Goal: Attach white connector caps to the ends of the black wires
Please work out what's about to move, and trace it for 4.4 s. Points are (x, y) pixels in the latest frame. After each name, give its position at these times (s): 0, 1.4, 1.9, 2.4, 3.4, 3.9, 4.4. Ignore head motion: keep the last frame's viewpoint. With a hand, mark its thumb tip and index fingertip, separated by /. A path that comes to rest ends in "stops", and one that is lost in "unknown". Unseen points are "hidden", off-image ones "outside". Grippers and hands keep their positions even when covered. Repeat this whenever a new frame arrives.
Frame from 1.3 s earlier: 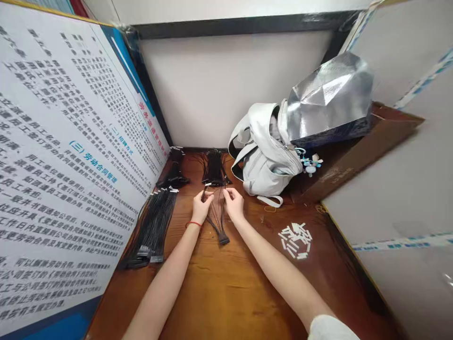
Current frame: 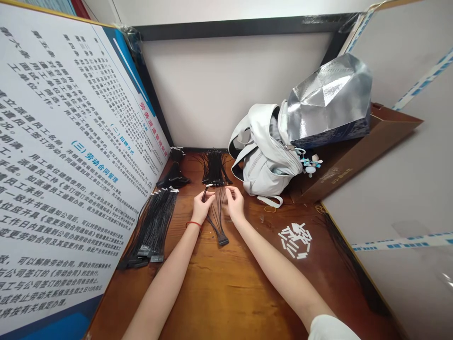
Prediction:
black wire harness with white connector cap: (217, 218) (216, 216) (217, 216) (217, 218) (224, 225) stops

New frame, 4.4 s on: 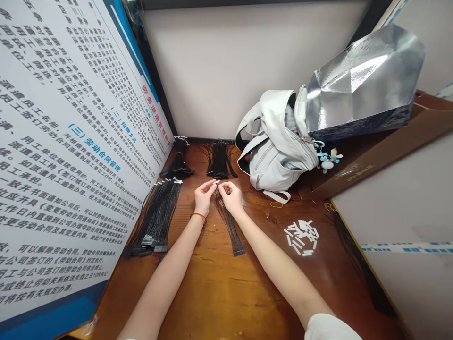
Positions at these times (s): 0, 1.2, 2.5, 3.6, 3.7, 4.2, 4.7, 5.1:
black wire harness with white connector cap: (229, 220) (229, 221) (221, 212) (221, 213) (222, 213) (225, 213) stops
left hand: (218, 185)/(215, 180) (219, 185)/(217, 182) (205, 180)/(201, 177) (204, 179)/(202, 177) (206, 179)/(204, 177) (210, 181)/(209, 178) stops
right hand: (220, 185)/(219, 188) (220, 186)/(219, 187) (229, 229)/(225, 226) (217, 179)/(215, 180) (219, 177)/(218, 178) (214, 182)/(213, 184) stops

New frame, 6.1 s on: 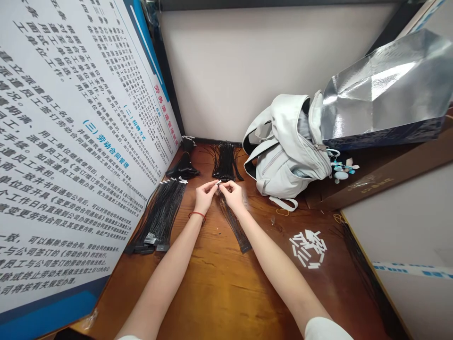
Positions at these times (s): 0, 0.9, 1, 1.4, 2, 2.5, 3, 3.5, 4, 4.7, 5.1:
black wire harness with white connector cap: (233, 219) (233, 220) (233, 219) (228, 213) (221, 220) (223, 225) (227, 218) (222, 226) (224, 230) (223, 223) (221, 223)
left hand: (218, 185)/(219, 181) (220, 187)/(221, 182) (218, 186)/(219, 182) (214, 184)/(213, 179) (198, 181)/(192, 172) (208, 189)/(208, 184) (238, 238)/(228, 223) (230, 201)/(219, 197) (235, 195)/(224, 191) (229, 185)/(231, 184) (229, 187)/(228, 181)
right hand: (220, 185)/(221, 188) (220, 185)/(220, 187) (221, 184)/(220, 186) (240, 233)/(244, 240) (233, 248)/(235, 237) (231, 250)/(234, 242) (232, 242)/(236, 236) (228, 253)/(230, 249) (233, 211)/(235, 209) (231, 189)/(230, 189) (228, 189)/(228, 190)

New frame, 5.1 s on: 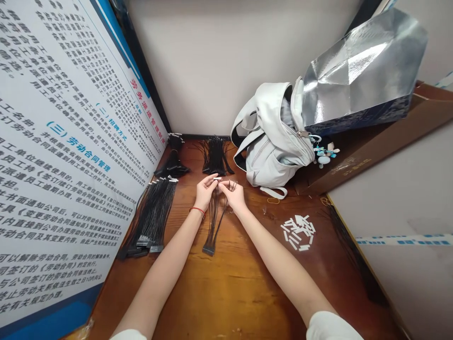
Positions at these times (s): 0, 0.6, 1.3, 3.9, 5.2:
black wire harness with white connector cap: (214, 217) (216, 218) (216, 219) (218, 226) (212, 211)
left hand: (219, 181)/(218, 175) (221, 181)/(219, 178) (223, 182)/(221, 179) (219, 195)/(208, 181) (202, 184)/(208, 186)
right hand: (219, 184)/(219, 184) (220, 183)/(220, 184) (221, 182)/(222, 186) (221, 194)/(223, 185) (220, 234)/(220, 224)

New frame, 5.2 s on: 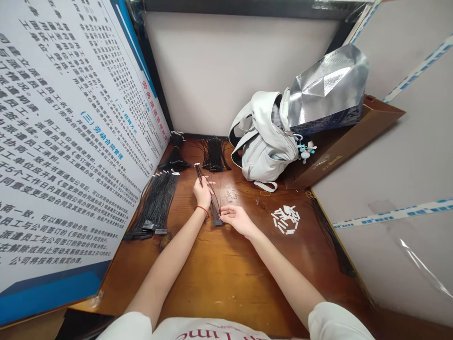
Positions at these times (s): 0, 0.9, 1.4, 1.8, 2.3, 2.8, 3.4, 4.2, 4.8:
black wire harness with white connector cap: (212, 199) (213, 199) (213, 204) (217, 203) (217, 207) (216, 208) (216, 207) (218, 208) (219, 204)
left hand: (203, 175)/(208, 178) (206, 174)/(211, 178) (215, 175)/(217, 180) (218, 177)/(216, 177) (217, 173)/(215, 171) (217, 175)/(215, 171) (218, 175)/(215, 172) (219, 176)/(218, 173) (214, 173)/(212, 170)
right hand: (219, 219)/(219, 211) (217, 211)/(221, 211) (221, 177)/(223, 177) (217, 170)/(219, 173) (219, 173)/(219, 175) (217, 175)/(218, 178) (217, 175)/(219, 178) (218, 175)/(220, 179) (219, 191)/(219, 191)

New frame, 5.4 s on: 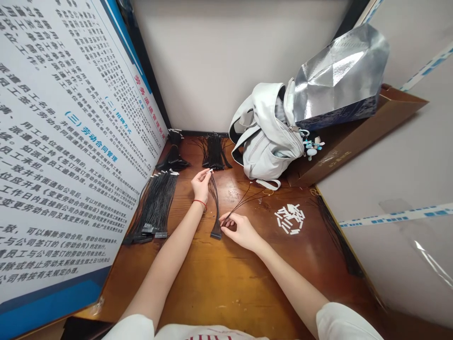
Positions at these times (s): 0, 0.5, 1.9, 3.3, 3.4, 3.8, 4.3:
left hand: (211, 172)/(209, 169) (211, 171)/(209, 169) (220, 176)/(216, 169) (217, 175)/(215, 172) stops
right hand: (224, 228)/(219, 223) (226, 225)/(220, 221) (217, 177)/(221, 178) stops

